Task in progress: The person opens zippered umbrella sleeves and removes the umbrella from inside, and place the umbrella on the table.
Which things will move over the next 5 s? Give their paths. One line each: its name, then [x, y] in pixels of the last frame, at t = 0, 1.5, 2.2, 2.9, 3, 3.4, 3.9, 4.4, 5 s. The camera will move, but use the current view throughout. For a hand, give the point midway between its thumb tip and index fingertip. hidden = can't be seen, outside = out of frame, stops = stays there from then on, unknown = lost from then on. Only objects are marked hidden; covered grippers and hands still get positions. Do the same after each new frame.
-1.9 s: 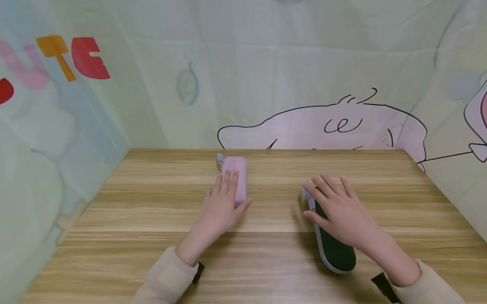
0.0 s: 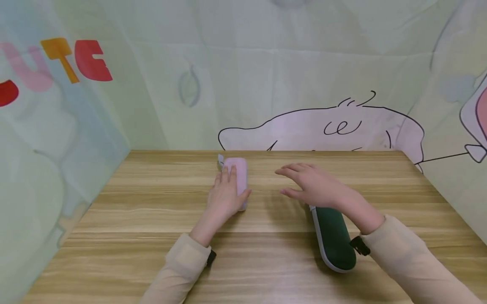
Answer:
left hand: [233, 176] [231, 169] [227, 171] [225, 173] [224, 173] [224, 174] [224, 175] stops
right hand: [268, 180] [244, 160] [230, 156] [217, 157] [216, 158] [214, 162] stops

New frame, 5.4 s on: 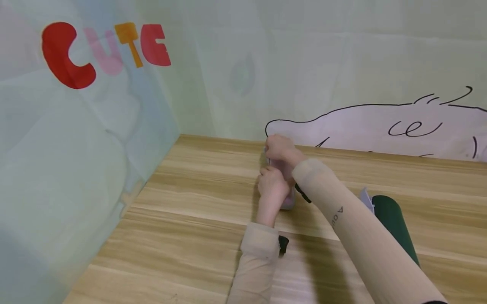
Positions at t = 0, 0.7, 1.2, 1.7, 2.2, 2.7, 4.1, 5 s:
right hand: [260, 154] [263, 152] [266, 150] [272, 149] [274, 149] [274, 150] [274, 152] [280, 153]

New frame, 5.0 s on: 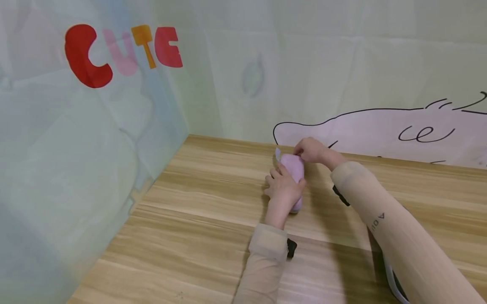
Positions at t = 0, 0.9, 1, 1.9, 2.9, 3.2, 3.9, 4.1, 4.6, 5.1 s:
right hand: [288, 155] [290, 156] [290, 156] [298, 160] [300, 164] [300, 165] [301, 168] [300, 169] [300, 170] [303, 172]

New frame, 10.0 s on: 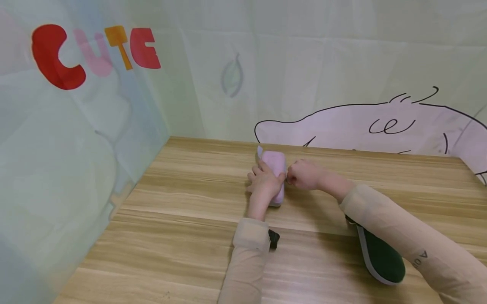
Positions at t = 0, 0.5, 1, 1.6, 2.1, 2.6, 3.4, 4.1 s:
right hand: [283, 182] [283, 183] [282, 183] [282, 184] [283, 186] [284, 188] [284, 193] [284, 195]

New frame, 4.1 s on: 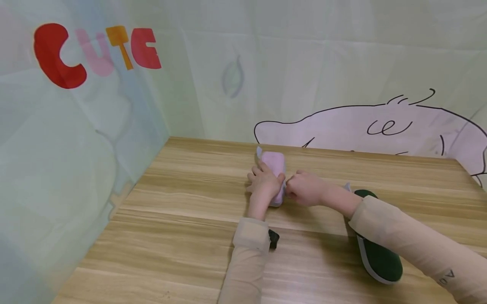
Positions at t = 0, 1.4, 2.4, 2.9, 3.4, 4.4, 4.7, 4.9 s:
left hand: [261, 166] [260, 165] [261, 164] [274, 160] [276, 169] stops
right hand: [283, 195] [286, 198] [289, 198] [292, 197] [294, 197] [297, 198] stops

